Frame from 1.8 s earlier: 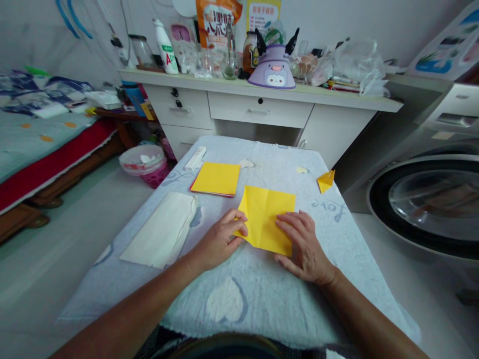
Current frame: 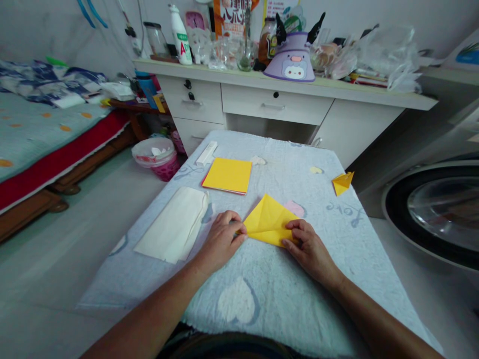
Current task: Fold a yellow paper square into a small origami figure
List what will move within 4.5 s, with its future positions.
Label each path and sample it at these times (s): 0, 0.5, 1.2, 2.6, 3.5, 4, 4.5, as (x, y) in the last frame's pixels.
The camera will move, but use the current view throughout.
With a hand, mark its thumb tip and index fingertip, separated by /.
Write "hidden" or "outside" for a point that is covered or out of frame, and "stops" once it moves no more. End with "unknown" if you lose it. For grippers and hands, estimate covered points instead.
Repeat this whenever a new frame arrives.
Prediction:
left hand: (243, 236)/(246, 236) (243, 233)/(245, 234) (271, 283)/(275, 250) (261, 286)/(267, 253) (237, 234)/(242, 234) stops
right hand: (284, 239)/(292, 248) (286, 238)/(289, 245) (286, 235)/(289, 243) (286, 239)/(288, 240) (283, 241)/(283, 241) (282, 239)/(288, 244) (282, 238)/(290, 246)

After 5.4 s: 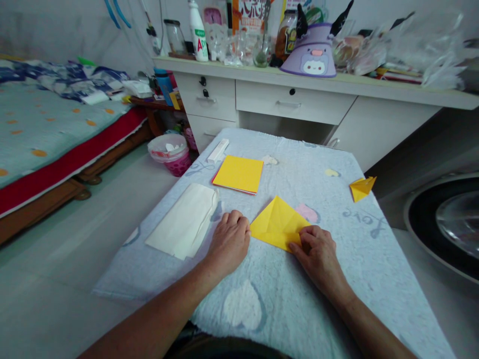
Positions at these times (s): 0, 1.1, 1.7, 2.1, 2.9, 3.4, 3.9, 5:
left hand: (245, 232)/(248, 234) (272, 273)/(273, 244) (271, 272)/(274, 246) (272, 276)/(276, 246) (276, 280)/(277, 247) (272, 289)/(273, 248) (260, 284)/(264, 245) (267, 272)/(266, 245)
right hand: (292, 243)/(301, 252) (293, 240)/(300, 248) (297, 240)/(300, 246) (299, 240)/(301, 240) (286, 254)/(274, 244) (276, 264)/(270, 245) (277, 265)/(272, 246) (267, 266)/(265, 239)

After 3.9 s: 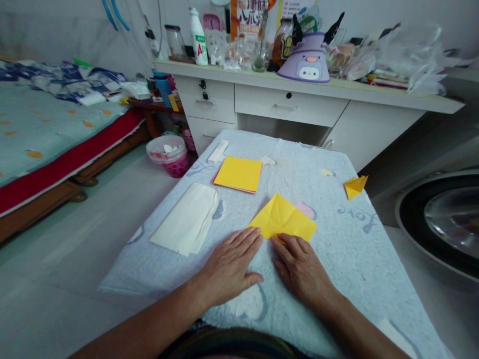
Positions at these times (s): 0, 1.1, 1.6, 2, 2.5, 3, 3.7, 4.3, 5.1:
creased yellow origami paper: (280, 219) (281, 220) (280, 221) (282, 223) (284, 220) (292, 219) (286, 216) (281, 220) (277, 219)
left hand: (261, 278)/(264, 241) (268, 266)/(266, 241) (265, 268)/(263, 240) (261, 266)/(260, 239) (280, 246)/(289, 224) (268, 238)/(283, 242) (257, 231)/(265, 233) (250, 225)/(254, 230) (253, 232)/(256, 233)
right hand: (276, 259)/(271, 242) (267, 261)/(265, 235) (288, 277)/(287, 247) (308, 284)/(304, 255) (314, 228)/(307, 223) (317, 230)/(309, 216) (296, 240)/(288, 237) (285, 250)/(278, 248) (289, 237)/(288, 238)

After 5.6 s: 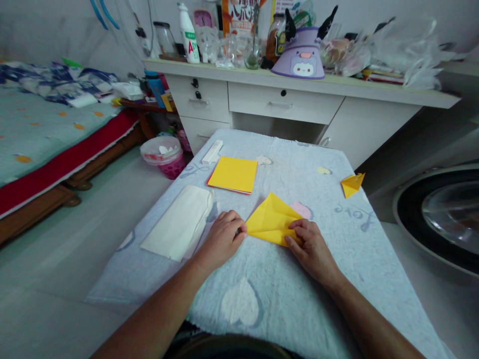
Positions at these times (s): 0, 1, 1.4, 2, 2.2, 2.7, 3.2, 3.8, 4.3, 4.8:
left hand: (242, 233)/(245, 235) (244, 230)/(247, 231) (271, 274)/(276, 249) (267, 276)/(266, 245) (264, 275)/(261, 243) (258, 272)/(254, 238) (258, 271)/(253, 240) (261, 274)/(255, 242) stops
right hand: (288, 237)/(290, 243) (288, 235)/(290, 239) (288, 235)/(289, 239) (288, 236)/(290, 241) (288, 236)/(290, 242) (288, 236)/(290, 241) (288, 238)/(287, 236) (282, 245)/(282, 245) (284, 240)/(283, 235) (285, 237)/(286, 240)

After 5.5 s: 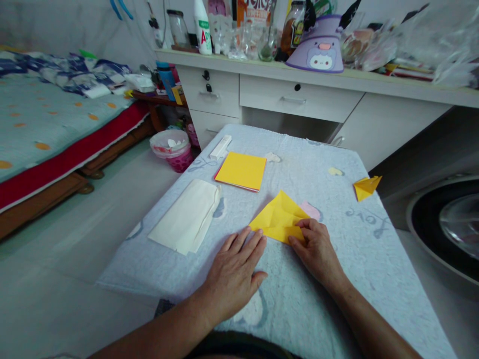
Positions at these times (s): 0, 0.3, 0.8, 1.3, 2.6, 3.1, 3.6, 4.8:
left hand: (263, 272)/(267, 241) (266, 274)/(266, 241) (269, 273)/(266, 241) (268, 274)/(266, 242) (245, 229)/(259, 218) (245, 226)/(258, 218) (240, 224)/(251, 216) (272, 290)/(272, 243)

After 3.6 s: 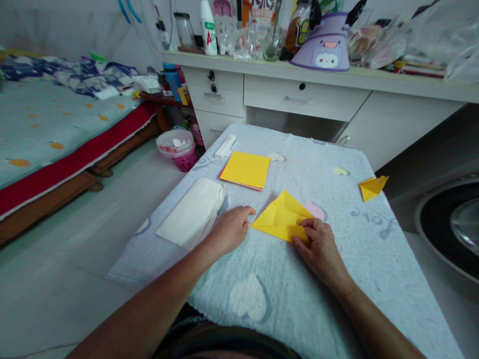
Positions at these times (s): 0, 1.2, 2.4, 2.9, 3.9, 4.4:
left hand: (244, 222)/(255, 215) (276, 288)/(275, 241) (257, 230)/(256, 224) (282, 272)/(287, 246) stops
right hand: (295, 237)/(296, 238) (295, 237)/(298, 242) (295, 237)/(296, 237) (294, 237)/(296, 233) (302, 236)/(307, 245) (303, 236)/(307, 245)

